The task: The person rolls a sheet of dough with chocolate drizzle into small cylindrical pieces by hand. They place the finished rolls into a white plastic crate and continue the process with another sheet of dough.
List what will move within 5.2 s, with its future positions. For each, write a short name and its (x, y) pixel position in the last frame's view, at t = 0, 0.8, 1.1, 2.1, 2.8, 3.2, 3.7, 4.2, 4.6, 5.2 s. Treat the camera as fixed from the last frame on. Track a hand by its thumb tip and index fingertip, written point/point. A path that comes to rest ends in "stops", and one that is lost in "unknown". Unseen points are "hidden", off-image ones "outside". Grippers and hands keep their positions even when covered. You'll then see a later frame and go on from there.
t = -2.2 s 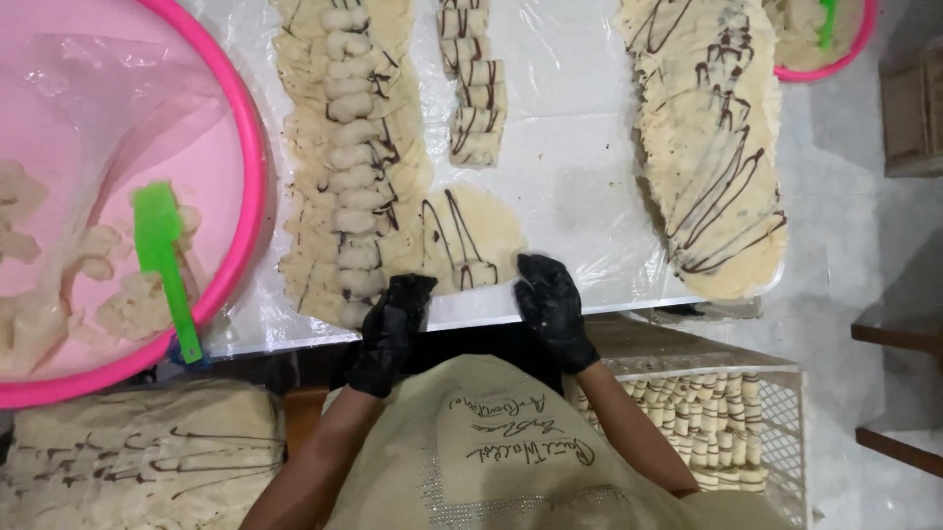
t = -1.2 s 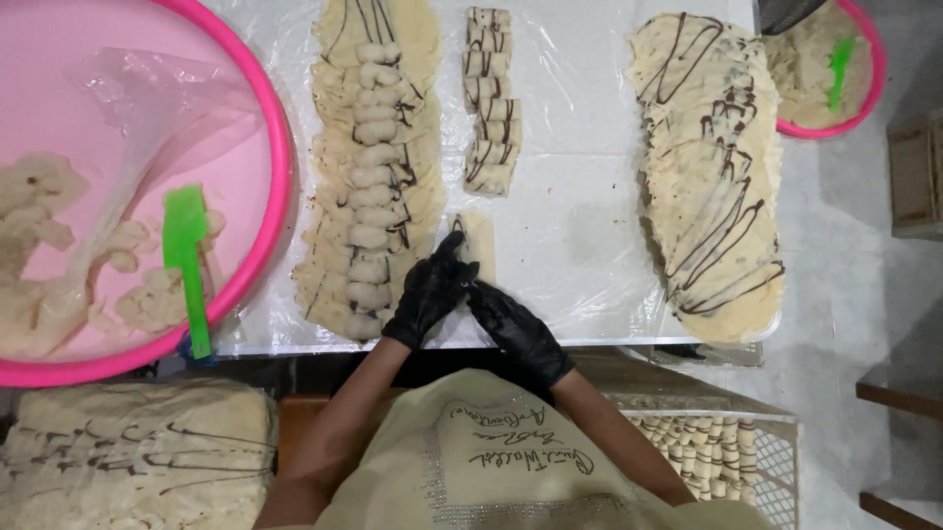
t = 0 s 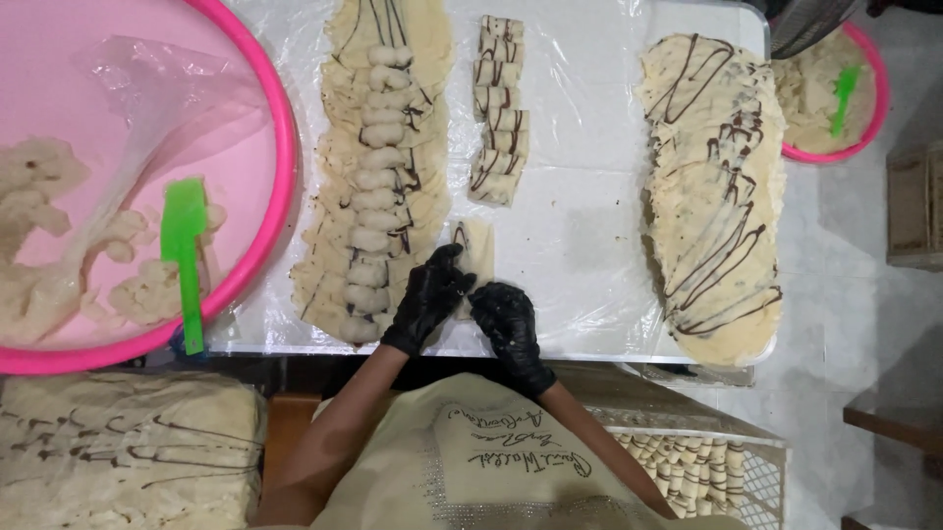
chocolate-striped dough roll: (473, 265) (469, 264) (473, 265) (479, 235) (445, 261) (438, 256) (549, 354) (554, 502) (571, 523) outside
chocolate-striped dough roll: (492, 187) (492, 187) (492, 187) (492, 187) (475, 213) (552, 247) outside outside outside outside
left hand: (468, 276)/(457, 246) (450, 296)/(445, 259) (463, 297)/(458, 261) (481, 237)/(464, 217) (456, 268)/(443, 245) (450, 238)/(473, 229) (608, 389)/(621, 367) outside outside outside
right hand: (473, 307)/(478, 294) (477, 284)/(481, 256) (479, 299)/(482, 272) (475, 237)/(480, 208) (473, 234)/(467, 195) (555, 242)/(558, 221) outside outside outside outside

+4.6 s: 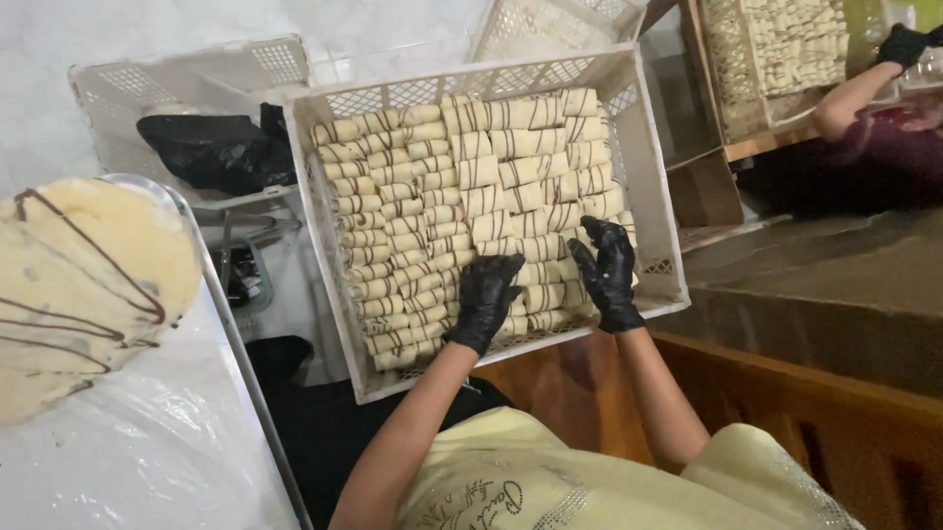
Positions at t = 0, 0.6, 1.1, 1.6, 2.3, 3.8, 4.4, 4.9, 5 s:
chocolate-striped dough roll: (498, 253) (504, 247) hidden hidden (505, 219) stops
chocolate-striped dough roll: outside outside outside outside (396, 301) (501, 270) hidden hidden hidden
chocolate-striped dough roll: outside outside outside outside outside (487, 294) hidden hidden hidden
left hand: (520, 288)/(524, 257) (475, 288)/(466, 268) outside outside outside (479, 284)/(469, 268) (210, 401)/(201, 370) outside outside
right hand: (565, 242)/(580, 218) (524, 267)/(525, 254) (181, 457)/(146, 449) outside (383, 322)/(373, 298) (559, 250)/(560, 238) (366, 309)/(350, 277) outside outside

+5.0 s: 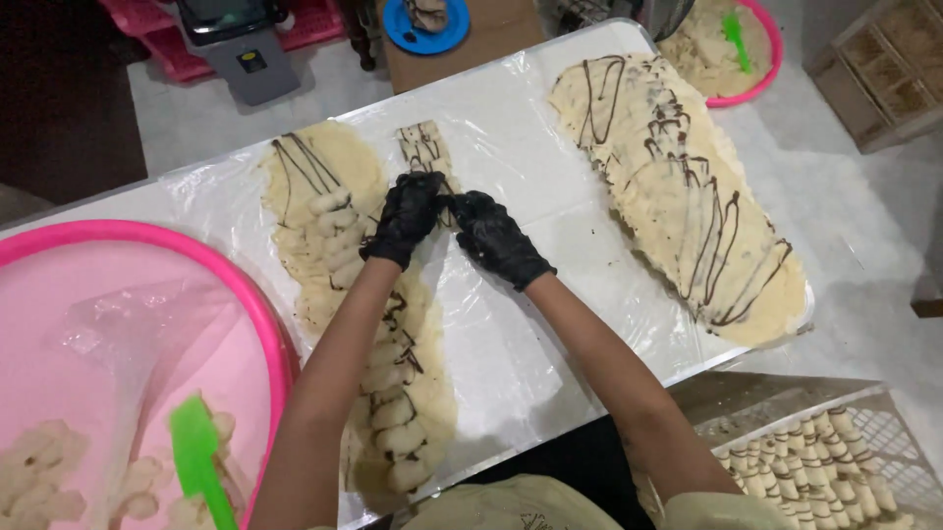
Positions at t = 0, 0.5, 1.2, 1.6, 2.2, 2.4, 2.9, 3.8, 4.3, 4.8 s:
chocolate-striped dough roll: (452, 215) (473, 241) outside outside outside outside outside hidden hidden hidden
chocolate-striped dough roll: (433, 190) (458, 217) (790, 409) (753, 524) outside outside outside outside hidden hidden
left hand: (451, 201)/(444, 174) (476, 233)/(456, 203) (778, 431)/(808, 400) (748, 525)/(777, 516) outside outside outside outside (882, 467)/(895, 467) (437, 147)/(427, 122)
right hand: (448, 233)/(443, 204) (475, 268)/(481, 237) outside/(780, 521) outside outside outside outside outside outside/(764, 529) (618, 297)/(626, 262)

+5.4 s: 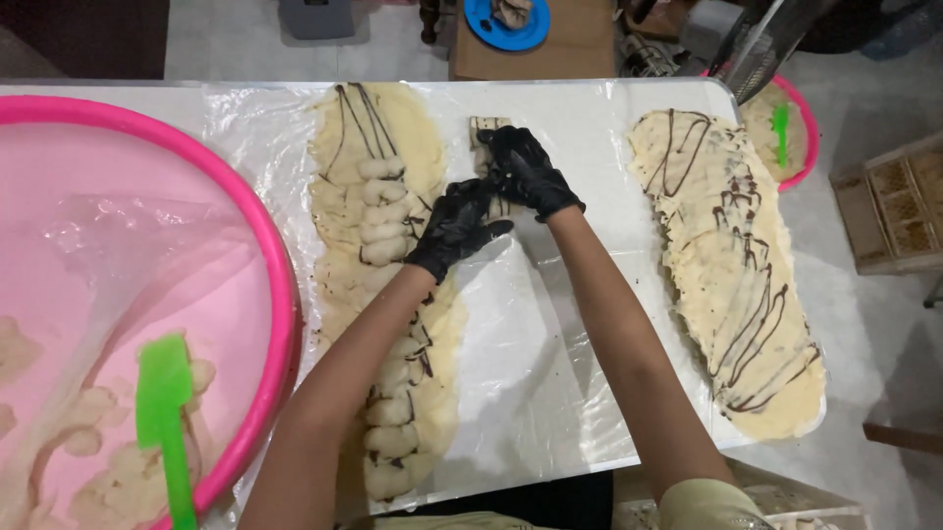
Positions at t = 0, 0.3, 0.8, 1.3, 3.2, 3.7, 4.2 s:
chocolate-striped dough roll: (494, 208) (506, 216) (653, 292) outside hidden hidden outside
chocolate-striped dough roll: (489, 156) (498, 172) (712, 312) outside hidden hidden outside
chocolate-striped dough roll: (489, 128) (489, 128) (489, 128) hidden (490, 126) (616, 279) outside
left hand: (512, 226)/(498, 189) (516, 236)/(508, 185) (636, 321)/(654, 267) outside (484, 112)/(483, 84) (609, 295)/(619, 272) outside
right hand: (485, 186)/(486, 137) (495, 199)/(482, 157) (736, 314)/(724, 285) outside unknown

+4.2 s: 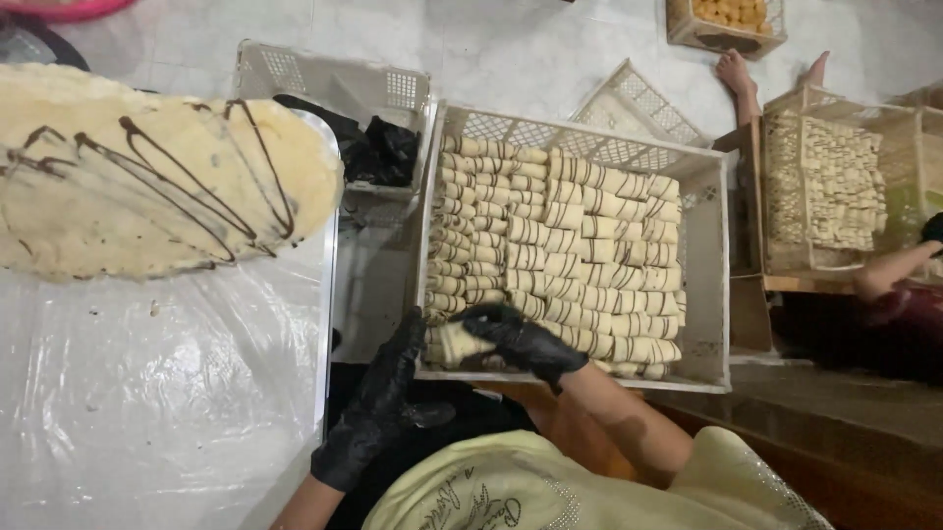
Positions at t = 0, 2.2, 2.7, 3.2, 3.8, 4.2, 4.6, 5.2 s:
chocolate-striped dough roll: (460, 343) (521, 208) hidden hidden hidden hidden hidden hidden
left hand: (449, 407)/(418, 325) outside/(390, 505) (321, 516)/(299, 524) outside outside outside outside outside
right hand: (464, 321)/(451, 314) (476, 228)/(488, 191) (237, 389)/(219, 345) outside outside outside outside outside

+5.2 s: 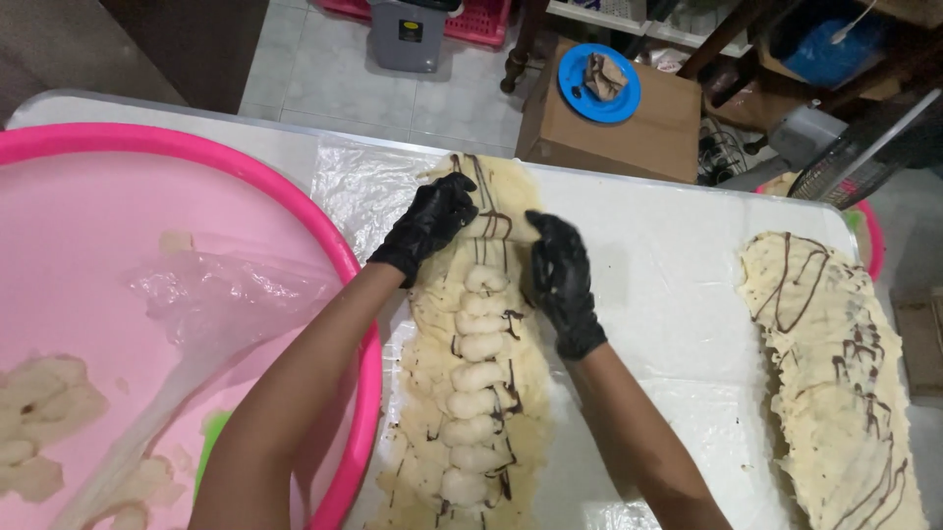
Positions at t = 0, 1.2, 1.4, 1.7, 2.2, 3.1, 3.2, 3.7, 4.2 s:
chocolate-striped dough wrapper with filling: (489, 225) (499, 221) (500, 215) (507, 205) (499, 188) (502, 184) (511, 185) (500, 161) (591, 169)
left hand: (476, 216)/(475, 188) (458, 200)/(460, 207) (495, 241)/(501, 229) (495, 219)/(503, 199) (504, 196)/(501, 152) (480, 194)/(480, 162) (489, 194)/(487, 160) (489, 163)/(483, 129) (474, 293)/(493, 247)
right hand: (504, 243)/(520, 226) (540, 241)/(545, 220) (551, 223)/(548, 222) (558, 208)/(546, 221) (501, 216)/(495, 190) (516, 195)/(530, 172) (524, 203)/(535, 180) (509, 158)/(509, 133) (583, 178)/(583, 154)

